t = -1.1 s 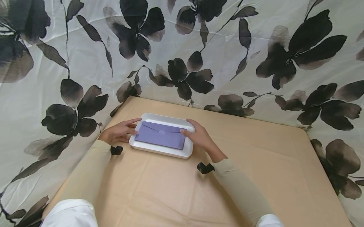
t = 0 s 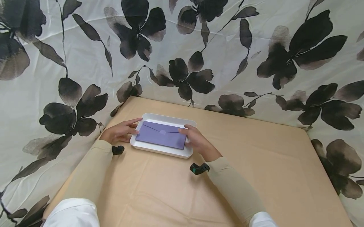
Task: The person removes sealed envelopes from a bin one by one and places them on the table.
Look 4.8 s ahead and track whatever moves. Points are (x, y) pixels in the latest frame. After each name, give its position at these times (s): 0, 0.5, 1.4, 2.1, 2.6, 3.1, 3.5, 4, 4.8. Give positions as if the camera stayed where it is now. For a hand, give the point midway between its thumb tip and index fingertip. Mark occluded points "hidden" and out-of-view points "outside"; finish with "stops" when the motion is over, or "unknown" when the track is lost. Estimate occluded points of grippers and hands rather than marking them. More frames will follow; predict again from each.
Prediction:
purple envelope: (162, 135) (162, 135) (162, 135) (161, 133) (161, 131) (163, 131) (164, 130) (164, 129) (167, 129)
right hand: (180, 128) (181, 126) (183, 126) (181, 128) (179, 129) (181, 129) (183, 129) (184, 128) (188, 128)

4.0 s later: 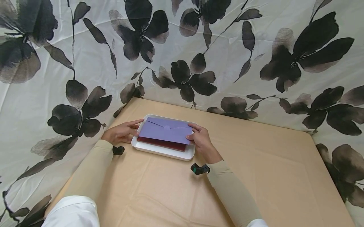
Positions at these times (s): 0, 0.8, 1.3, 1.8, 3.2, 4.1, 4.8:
purple envelope: (166, 131) (169, 130) (172, 131) (174, 130) (181, 131) (186, 131) (189, 132)
right hand: (186, 130) (189, 130) (192, 130) (195, 131) (202, 132) (207, 132) (210, 133)

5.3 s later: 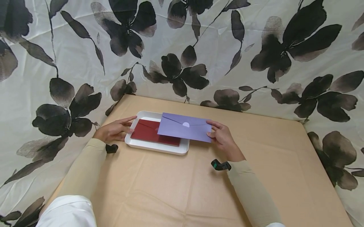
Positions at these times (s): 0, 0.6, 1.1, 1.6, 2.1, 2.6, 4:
purple envelope: (185, 127) (189, 128) (193, 128) (197, 129) (201, 129) (204, 129) (219, 130)
right hand: (206, 127) (211, 128) (214, 128) (218, 128) (222, 128) (224, 128) (239, 129)

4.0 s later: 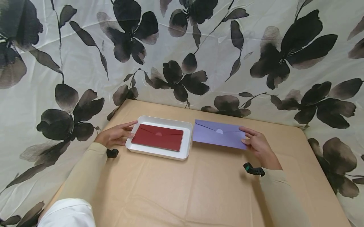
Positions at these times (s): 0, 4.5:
purple envelope: (220, 134) (254, 130)
right hand: (239, 133) (274, 130)

